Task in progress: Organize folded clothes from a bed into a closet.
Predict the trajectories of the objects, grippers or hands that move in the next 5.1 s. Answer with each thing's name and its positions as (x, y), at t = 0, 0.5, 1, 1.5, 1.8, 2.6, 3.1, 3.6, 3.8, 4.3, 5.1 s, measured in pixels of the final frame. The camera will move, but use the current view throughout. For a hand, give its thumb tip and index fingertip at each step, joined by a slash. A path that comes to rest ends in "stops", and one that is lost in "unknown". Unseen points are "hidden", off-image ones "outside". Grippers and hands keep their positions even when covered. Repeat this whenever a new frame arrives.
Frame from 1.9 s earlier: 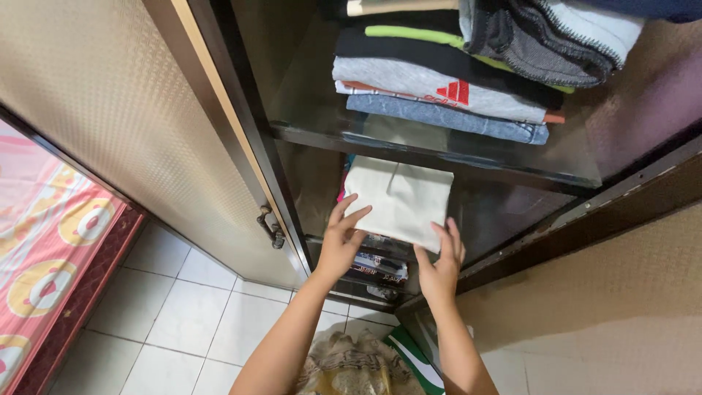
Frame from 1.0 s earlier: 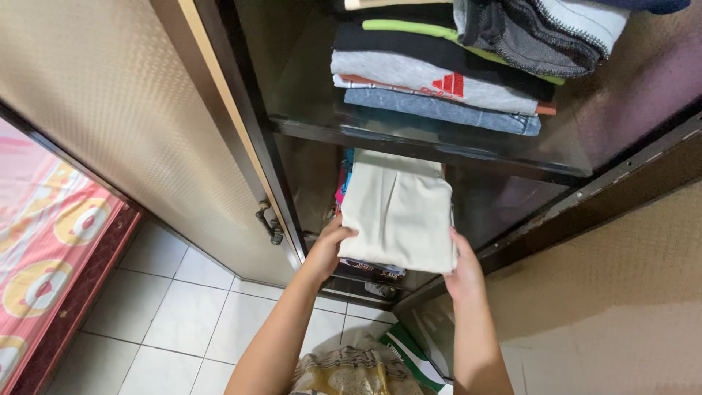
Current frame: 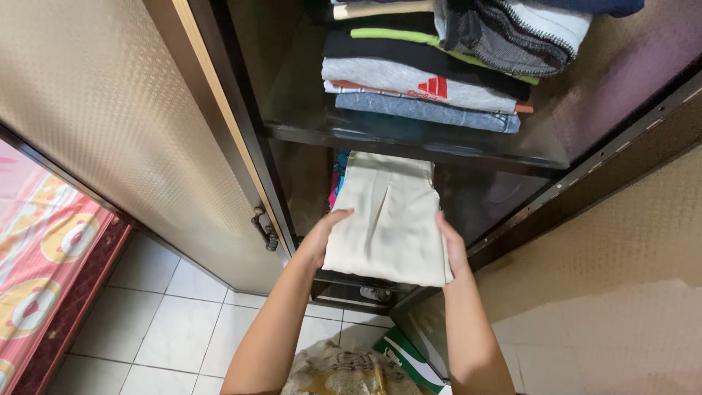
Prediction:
folded cream trousers: (387, 219) (389, 223) (393, 234) (384, 243) (386, 267) outside outside outside outside outside outside
left hand: (349, 211)/(357, 212) (368, 243)/(364, 222) (371, 265)/(375, 239) (364, 282)/(371, 259) (369, 316)/(375, 286) outside outside outside outside outside outside
right hand: (440, 214)/(417, 211) (404, 242)/(404, 228) (405, 261)/(407, 239) (391, 276)/(392, 252) (394, 304)/(395, 277) outside outside outside outside outside outside

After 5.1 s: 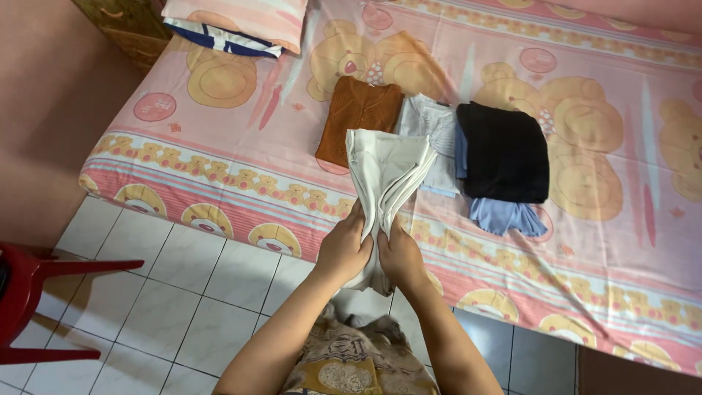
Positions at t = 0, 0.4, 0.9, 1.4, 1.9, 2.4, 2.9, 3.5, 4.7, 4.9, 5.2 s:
folded cream trousers: (381, 203) (374, 158) (362, 103) (361, 102) (364, 97) (358, 114) stops
left hand: (369, 238)/(367, 199) (363, 178)/(359, 158) (344, 114)/(342, 100) (344, 107)/(340, 95) (351, 116)/(347, 99) (337, 116)/(332, 97) (334, 141)/(326, 116) (358, 251)/(349, 216) outside/(319, 380) outside outside
right hand: (383, 233)/(387, 212) (375, 182)/(381, 165) (363, 127)/(374, 112) (367, 116)/(381, 98) (356, 121)/(370, 109) (366, 130)/(385, 115) (364, 152)/(386, 129) (383, 259)/(410, 233) outside outside outside

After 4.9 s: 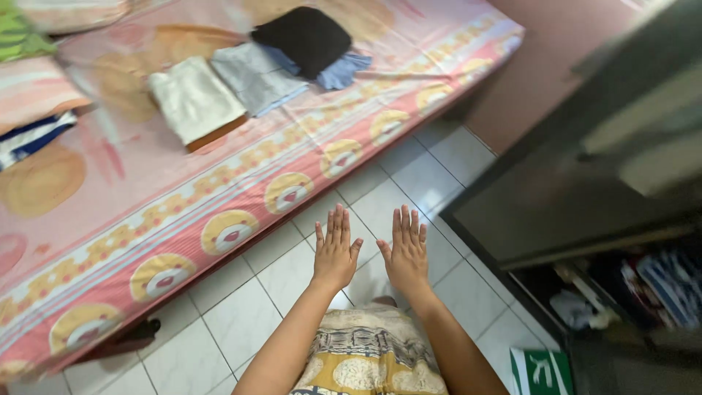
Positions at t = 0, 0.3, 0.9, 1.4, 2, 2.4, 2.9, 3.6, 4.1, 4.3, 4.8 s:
left hand: (361, 239)/(344, 210) (410, 260)/(399, 227) (564, 292)/(563, 256) (663, 299)/(669, 264) outside outside outside outside outside outside outside
right hand: (378, 239)/(399, 210) (424, 263)/(452, 237) (583, 300)/(624, 285) (679, 306)/outside outside outside outside outside outside outside outside

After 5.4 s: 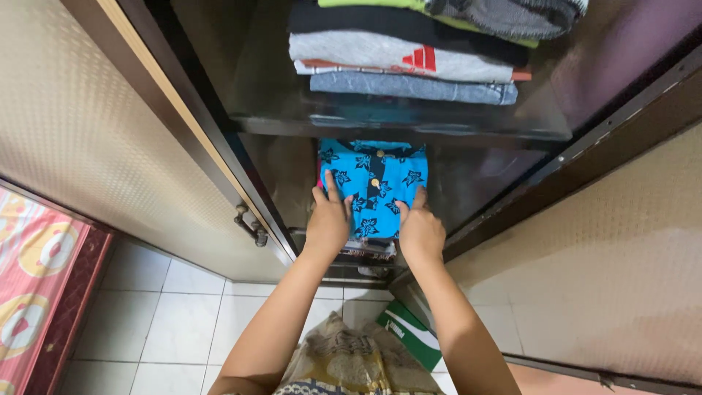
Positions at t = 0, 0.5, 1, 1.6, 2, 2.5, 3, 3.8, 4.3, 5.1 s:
folded blue floral garment: (374, 187) (369, 190) (373, 196) (374, 195) (379, 193) (379, 190) (380, 189) (381, 192) (379, 196) (393, 256)
left hand: (351, 198)/(323, 172) (359, 200)/(328, 168) (366, 205)/(334, 169) (360, 200)/(335, 170) (362, 192)/(332, 161) (362, 195)/(332, 166) (355, 196)/(341, 166) (354, 200)/(341, 175) (347, 199)/(311, 174) (341, 243)/(328, 214)
right hand: (397, 203)/(424, 187) (391, 198)/(414, 175) (379, 202)/(401, 178) (402, 194)/(429, 189) (394, 192)/(424, 173) (389, 194)/(410, 175) (392, 198)/(411, 173) (394, 203)/(418, 176) (397, 204)/(420, 204) (397, 244)/(413, 211)

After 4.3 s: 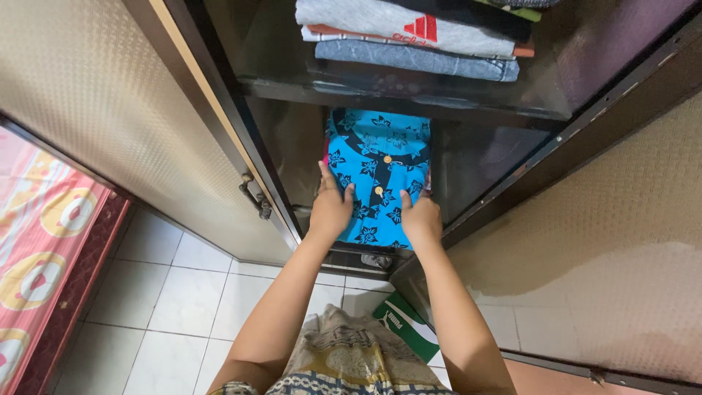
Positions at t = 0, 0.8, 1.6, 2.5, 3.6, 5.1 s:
folded blue floral garment: (378, 181) (374, 211) (280, 318) outside outside outside
left hand: (351, 186)/(316, 160) (343, 229)/(331, 200) (244, 359)/(223, 325) outside outside outside
right hand: (402, 192)/(425, 192) (400, 231)/(416, 198) (304, 328)/(299, 296) outside outside outside

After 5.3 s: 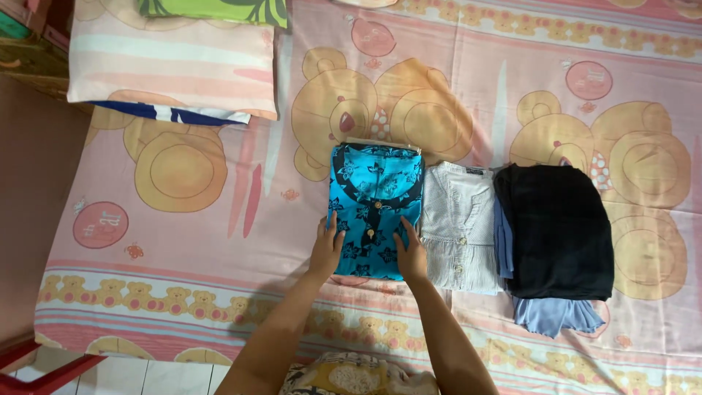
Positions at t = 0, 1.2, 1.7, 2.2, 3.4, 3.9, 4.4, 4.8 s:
folded blue floral garment: (375, 211) (376, 195) (376, 199) (376, 209) stops
left hand: (343, 232)/(335, 210) (367, 199)/(362, 176) (369, 210)/(360, 186) (357, 248)/(352, 223) outside outside outside outside
right hand: (395, 234)/(403, 216) (375, 198)/(383, 178) (374, 210)/(386, 189) (385, 258)/(404, 234) outside outside outside outside

